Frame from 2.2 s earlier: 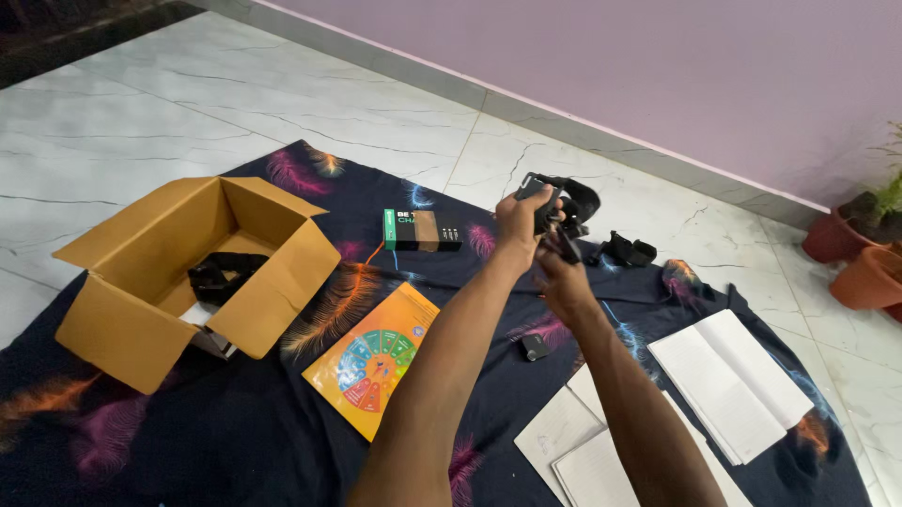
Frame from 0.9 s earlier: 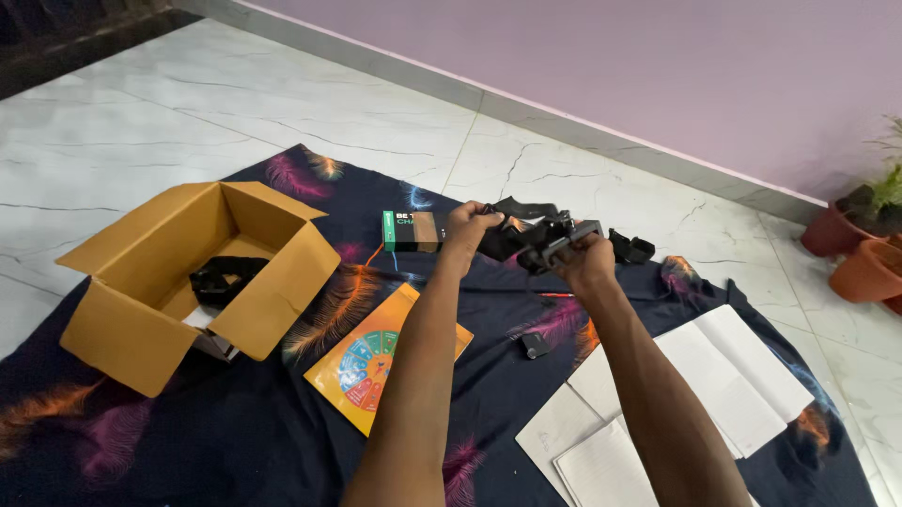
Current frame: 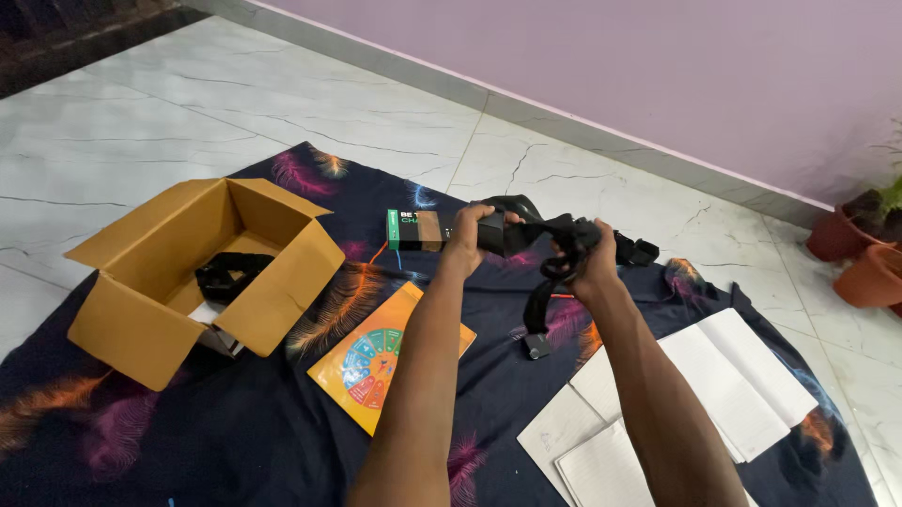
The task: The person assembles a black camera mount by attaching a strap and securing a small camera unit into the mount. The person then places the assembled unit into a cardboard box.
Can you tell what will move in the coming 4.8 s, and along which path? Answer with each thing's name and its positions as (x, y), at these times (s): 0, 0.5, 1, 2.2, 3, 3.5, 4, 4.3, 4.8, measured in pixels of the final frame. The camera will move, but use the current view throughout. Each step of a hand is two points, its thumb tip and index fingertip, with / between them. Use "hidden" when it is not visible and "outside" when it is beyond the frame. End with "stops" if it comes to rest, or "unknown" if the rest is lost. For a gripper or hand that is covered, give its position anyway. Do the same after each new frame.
left hand: (490, 207)/(510, 215) (509, 198)/(533, 206) (504, 202)/(520, 224) (516, 236)/(521, 243) (506, 217)/(505, 222) (520, 227)/(516, 201) (532, 230)/(527, 188) (514, 242)/(518, 200) (539, 234)/(542, 208)
right hand: (599, 219)/(565, 229) (571, 220)/(555, 230) (563, 225)/(564, 231) (578, 231)/(562, 235) (562, 229)/(555, 228) (556, 235)/(569, 230) (539, 243)/(553, 225) (529, 249)/(541, 228) (562, 225)/(567, 227)

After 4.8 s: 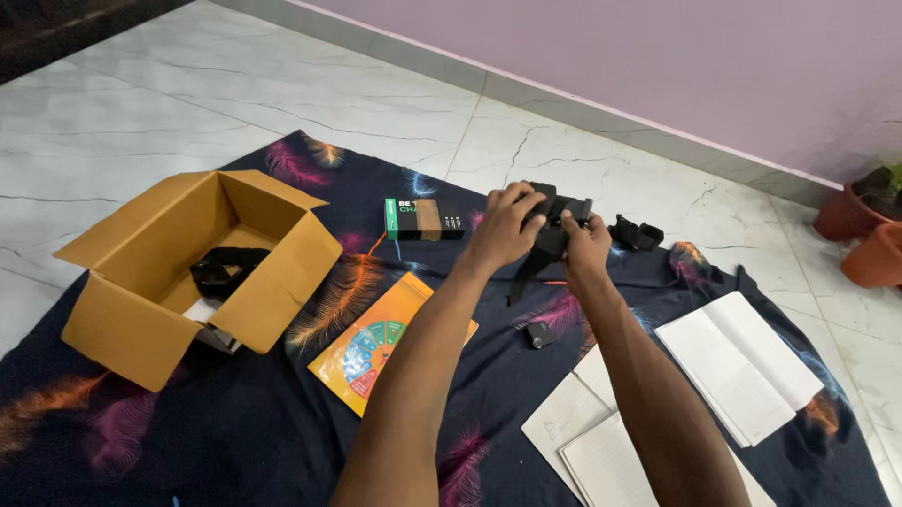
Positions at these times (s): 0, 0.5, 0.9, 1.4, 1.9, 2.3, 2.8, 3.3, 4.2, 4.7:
black camera mount with strap: (551, 221) (554, 219) (539, 220) (491, 210) (519, 266) (557, 267) (544, 201) (504, 198) (515, 238) (518, 218)
left hand: (541, 223)/(544, 196) (546, 229)/(530, 170) (530, 210)/(515, 183) (474, 198)/(451, 186) (502, 278)/(512, 255) (539, 270)/(540, 247) (537, 201)/(528, 187) (501, 199)/(483, 182) (506, 245)/(503, 223) (507, 218)/(497, 204)
right hand: (565, 213)/(570, 215) (576, 211)/(568, 215) (568, 205)/(544, 224) (520, 234)/(513, 230) (531, 224)/(531, 203) (575, 233)/(573, 226) (541, 231)/(535, 234) (503, 232)/(510, 232) (543, 208)/(552, 208) (551, 212)/(533, 223)

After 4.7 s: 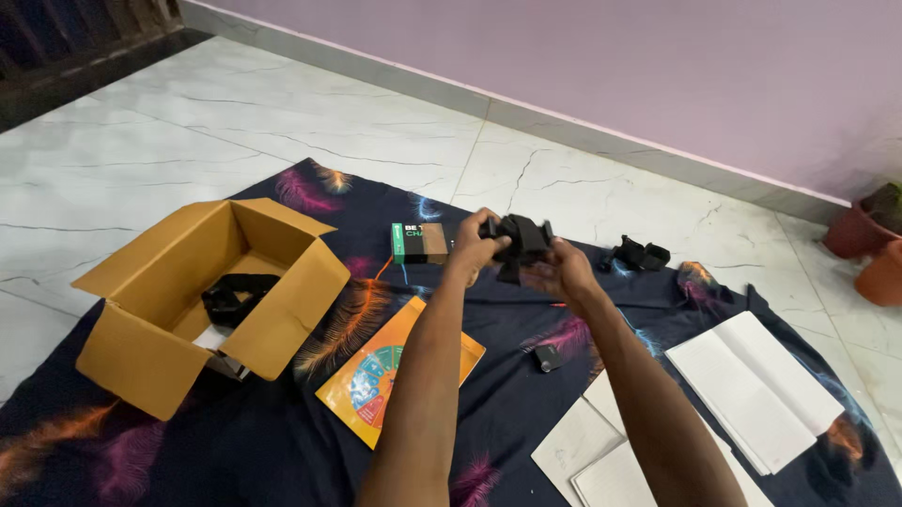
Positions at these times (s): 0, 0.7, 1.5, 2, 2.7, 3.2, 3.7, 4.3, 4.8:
black camera mount with strap: (520, 242) (506, 249) (519, 252) (514, 253) (515, 258) (497, 256) (426, 242) (335, 242) (268, 244)
left hand: (509, 243)/(499, 229) (502, 247)/(502, 231) (514, 251)/(514, 237) (503, 240)/(504, 233) (523, 263)/(501, 248) (494, 236)/(484, 235) (424, 232)/(412, 225) (324, 243)/(319, 233) (255, 253)/(251, 245)
right hand: (552, 236)/(535, 246) (500, 268)/(512, 234) (535, 259)/(536, 225) (525, 254)/(525, 236) (525, 257)/(521, 240) (512, 246)/(504, 236) (439, 235)/(443, 226) (358, 258)/(362, 225) (295, 274)/(292, 218)

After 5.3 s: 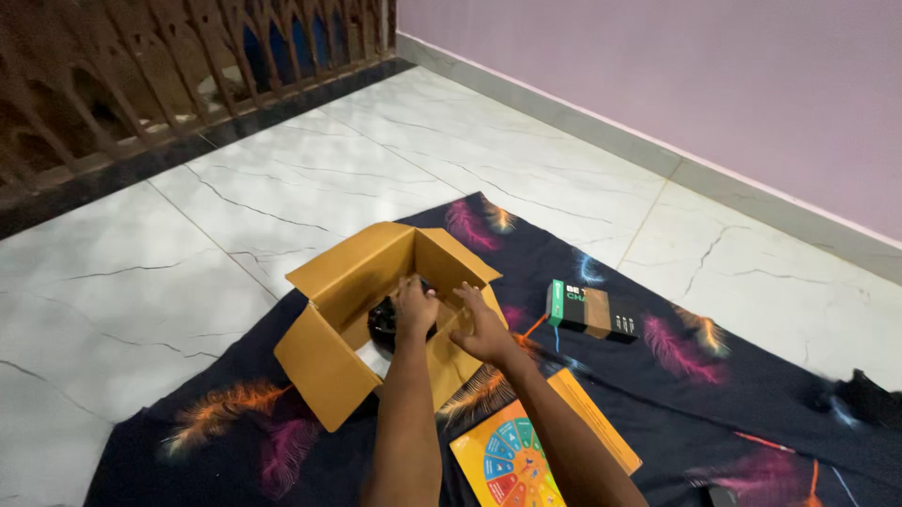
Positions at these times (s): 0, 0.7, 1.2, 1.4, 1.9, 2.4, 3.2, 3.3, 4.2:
small black hinged case: (719, 497) (719, 497) hidden hidden hidden hidden (716, 444) (728, 430) (742, 387)
left hand: (430, 290)/(415, 274) (524, 306)/(515, 275) (661, 404)/(679, 366) (685, 433)/(708, 396) (690, 456)/(714, 427) (679, 470)/(687, 455) (678, 442)/(686, 420) (693, 421)/(702, 402) (704, 358)/(708, 348)
right hand: (454, 335)/(456, 289) (526, 343)/(535, 302) (668, 411)/(685, 371) (699, 444)/(718, 404) (690, 475)/(724, 437) (676, 499)/(699, 461) (701, 448)/(718, 434) (710, 435)/(726, 421) (726, 394)/(742, 362)

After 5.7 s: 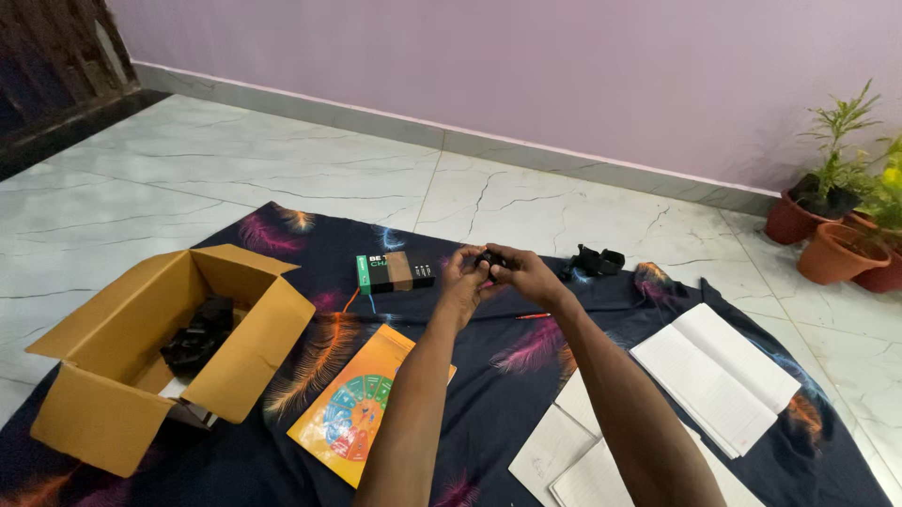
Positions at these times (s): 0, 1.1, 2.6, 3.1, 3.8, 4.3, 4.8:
left hand: (487, 262)/(481, 253) (483, 269)/(474, 247) (474, 239)/(492, 243) (496, 257)/(490, 251) (474, 236)/(482, 243) (491, 248)/(485, 252) (479, 242)/(491, 248)
right hand: (493, 269)/(487, 248) (507, 251)/(503, 218) (506, 278)/(508, 252) (508, 275)/(513, 246) (514, 264)/(516, 261) (508, 268)/(504, 262) (510, 268)/(508, 258)

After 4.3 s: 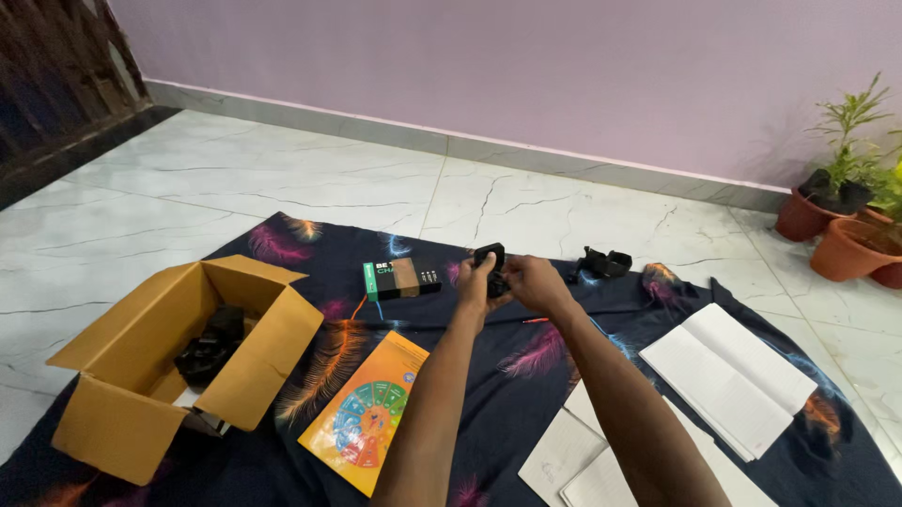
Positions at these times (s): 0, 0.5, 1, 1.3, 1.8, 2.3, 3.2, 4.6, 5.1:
left hand: (492, 254)/(486, 258) (480, 248)/(493, 254) (480, 247)/(495, 251) (476, 249)/(490, 255) (477, 246)/(494, 252) (479, 248)/(497, 250) (476, 255)/(497, 259) (502, 263)/(501, 257) (507, 282)/(502, 263)
right hand: (510, 274)/(506, 268) (511, 273)/(509, 263) (515, 282)/(516, 272) (522, 282)/(519, 274) (517, 278)/(516, 272) (504, 289)/(506, 282) (508, 296)/(499, 285) (516, 284)/(516, 280) (519, 289)/(516, 281)

